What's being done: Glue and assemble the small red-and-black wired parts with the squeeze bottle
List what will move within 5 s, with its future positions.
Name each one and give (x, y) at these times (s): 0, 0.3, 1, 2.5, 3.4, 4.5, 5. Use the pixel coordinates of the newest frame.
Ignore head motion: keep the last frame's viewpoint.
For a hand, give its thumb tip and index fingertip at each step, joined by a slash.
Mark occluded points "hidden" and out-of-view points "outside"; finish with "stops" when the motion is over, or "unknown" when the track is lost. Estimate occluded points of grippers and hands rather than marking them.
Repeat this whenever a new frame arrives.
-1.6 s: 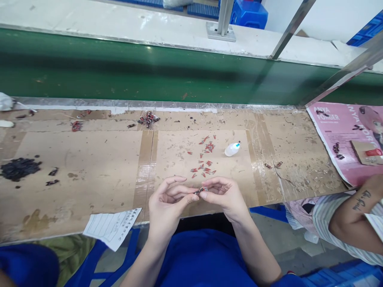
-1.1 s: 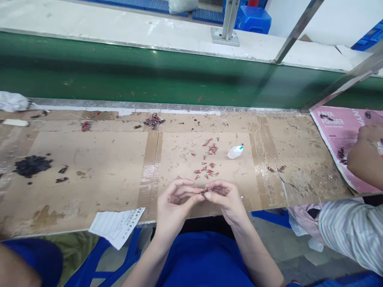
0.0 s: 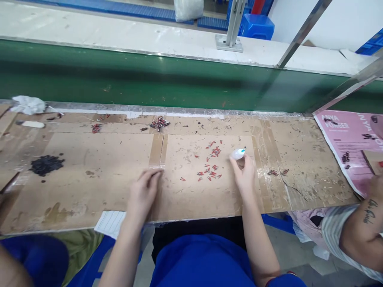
white squeeze glue bottle with blue tip: (238, 154) (246, 160) (241, 179) (210, 187) (210, 187) (240, 174) (241, 173)
small black plastic part: hidden hidden hidden (189, 189) (189, 189) (189, 191) (153, 193)
left hand: (157, 173)/(160, 173) (175, 183)/(176, 180) (171, 182)/(178, 186) (186, 194)/(186, 193) (187, 194)/(187, 193) (187, 193)/(189, 191) (160, 195)/(160, 191)
right hand: (230, 157)/(236, 154) (236, 163)/(242, 161) (245, 176)/(237, 173) (205, 186)/(208, 191) (205, 185)/(208, 190) (233, 177)/(247, 175) (192, 183)/(179, 182)

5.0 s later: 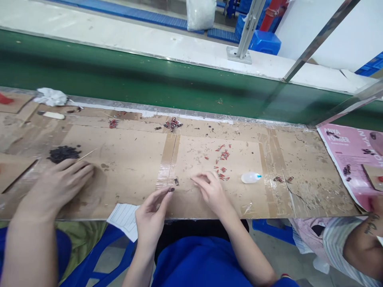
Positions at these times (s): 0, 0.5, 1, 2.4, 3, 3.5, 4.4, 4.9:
white squeeze glue bottle with blue tip: (250, 177) (250, 177) (250, 177) (250, 177) (250, 177) (250, 177) (238, 179) (228, 182)
small black plastic part: (171, 189) (178, 188) (190, 188) (203, 191) (205, 189) (279, 188) hidden hidden
small black plastic part: (177, 182) (177, 182) (177, 182) (177, 182) (177, 182) hidden hidden (187, 183)
tiny red plastic piece: (189, 182) (186, 186) (192, 187) (204, 191) (206, 189) (279, 188) hidden hidden
left hand: (170, 192)/(170, 189) (180, 193)/(179, 190) (189, 193)/(188, 189) (200, 192)/(199, 192) (205, 192)/(204, 190) (177, 191)/(194, 180) (193, 182)/(197, 183) (187, 186)/(187, 183)
right hand: (200, 183)/(188, 181) (188, 182)/(187, 185) (195, 185)/(192, 188) (203, 194)/(202, 192) (207, 190)/(203, 188) (278, 188)/(276, 188) (238, 182)/(234, 172) (231, 178)/(224, 178)

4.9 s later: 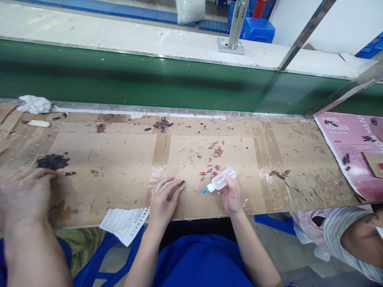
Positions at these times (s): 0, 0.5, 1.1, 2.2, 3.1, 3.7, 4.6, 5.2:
white squeeze glue bottle with blue tip: (221, 180) (223, 179) (218, 185) (217, 184) (230, 180) (245, 168) stops
small black plastic part: (181, 183) (197, 192) (195, 190) stops
left hand: (182, 186)/(182, 183) (191, 194)/(196, 192) (192, 192)/(195, 189) (192, 192)/(193, 188) (192, 192)/(193, 189) (200, 177)/(202, 180) (192, 190)/(193, 188) (192, 191)/(193, 190)
right hand: (224, 175)/(219, 176) (221, 177)/(219, 177) (215, 183)/(214, 184) (214, 184)/(213, 186) (228, 180)/(227, 180) (232, 178)/(255, 169) (203, 186)/(197, 186) (201, 188)/(195, 189)

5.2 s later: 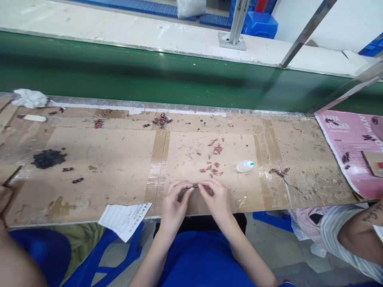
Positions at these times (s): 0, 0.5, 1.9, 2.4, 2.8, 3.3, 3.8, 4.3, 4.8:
white squeeze glue bottle with blue tip: (244, 166) (244, 166) (244, 166) (244, 166) (244, 166) (244, 163) (244, 169) (232, 180) (219, 182)
small black plastic part: (195, 186) (195, 187) (202, 189) (242, 178) (273, 169) hidden hidden hidden hidden
small black plastic part: (68, 169) (68, 169) (68, 169) (68, 169) (107, 170) (148, 172) (183, 173) (197, 185) (198, 185)
tiny red plastic piece: (196, 186) (196, 187) (202, 189) (242, 178) hidden hidden hidden hidden hidden
left hand: (192, 188)/(193, 187) (194, 190)/(191, 186) (200, 192)/(194, 182) (170, 177)/(165, 165) unknown
right hand: (200, 185)/(195, 186) (200, 188)/(193, 187) (206, 191)/(204, 192) (245, 182)/(245, 183) (266, 173)/(276, 167) (235, 164)/(241, 158) (239, 174)/(241, 163) (229, 177)/(228, 176) (212, 181)/(215, 186)

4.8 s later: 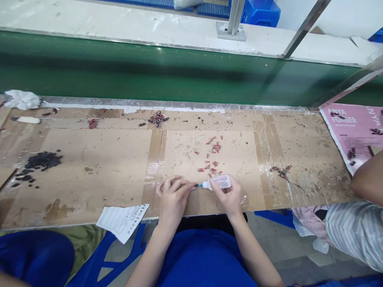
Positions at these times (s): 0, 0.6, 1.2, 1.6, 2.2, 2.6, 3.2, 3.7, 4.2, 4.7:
white squeeze glue bottle with blue tip: (217, 183) (218, 182) (217, 183) (219, 183) (237, 163) (235, 158) stops
small black plastic part: (196, 185) (196, 185) (196, 185) (196, 185) (194, 185) (190, 184) (196, 187) (201, 190) stops
tiny red plastic piece: hidden hidden hidden hidden (210, 175) (210, 175) (210, 176) (203, 187) (203, 188) (203, 190)
left hand: (191, 183)/(195, 185) (191, 183)/(194, 186) (191, 184)/(195, 186) (191, 183)/(195, 186) (189, 184)/(193, 185) (188, 186)/(190, 183) (195, 189)/(196, 186) (201, 192)/(200, 189) stops
right hand: (211, 181)/(214, 186) (212, 180)/(213, 184) (210, 181)/(213, 185) (214, 180)/(216, 184) (230, 165)/(245, 165) (229, 170)/(237, 170) (213, 178)/(209, 180) (204, 182)/(202, 185) (202, 186)/(203, 189) (205, 190)/(200, 190)

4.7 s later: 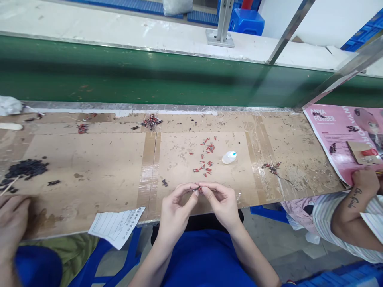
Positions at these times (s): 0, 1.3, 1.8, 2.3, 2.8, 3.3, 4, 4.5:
white squeeze glue bottle with blue tip: (229, 157) (229, 157) (229, 157) (234, 160) (214, 178) (209, 179) (210, 179) (213, 178)
small black plastic part: (199, 189) (208, 187) hidden hidden hidden hidden hidden hidden
small black plastic part: (165, 183) (165, 183) (178, 184) (190, 185) stops
tiny red plastic piece: (199, 189) (208, 187) hidden hidden hidden hidden hidden hidden
left hand: (199, 191)/(198, 188) (198, 193)/(202, 188) (153, 187)/(173, 183) (187, 186)/(191, 186) (186, 187)/(186, 185) stops
right hand: (201, 188)/(196, 188) (214, 185)/(212, 186) (236, 168)/(245, 155) (229, 165)/(232, 162) (210, 176)/(212, 176) (204, 177)/(206, 180) (205, 177)/(206, 179) (211, 175)/(212, 178)

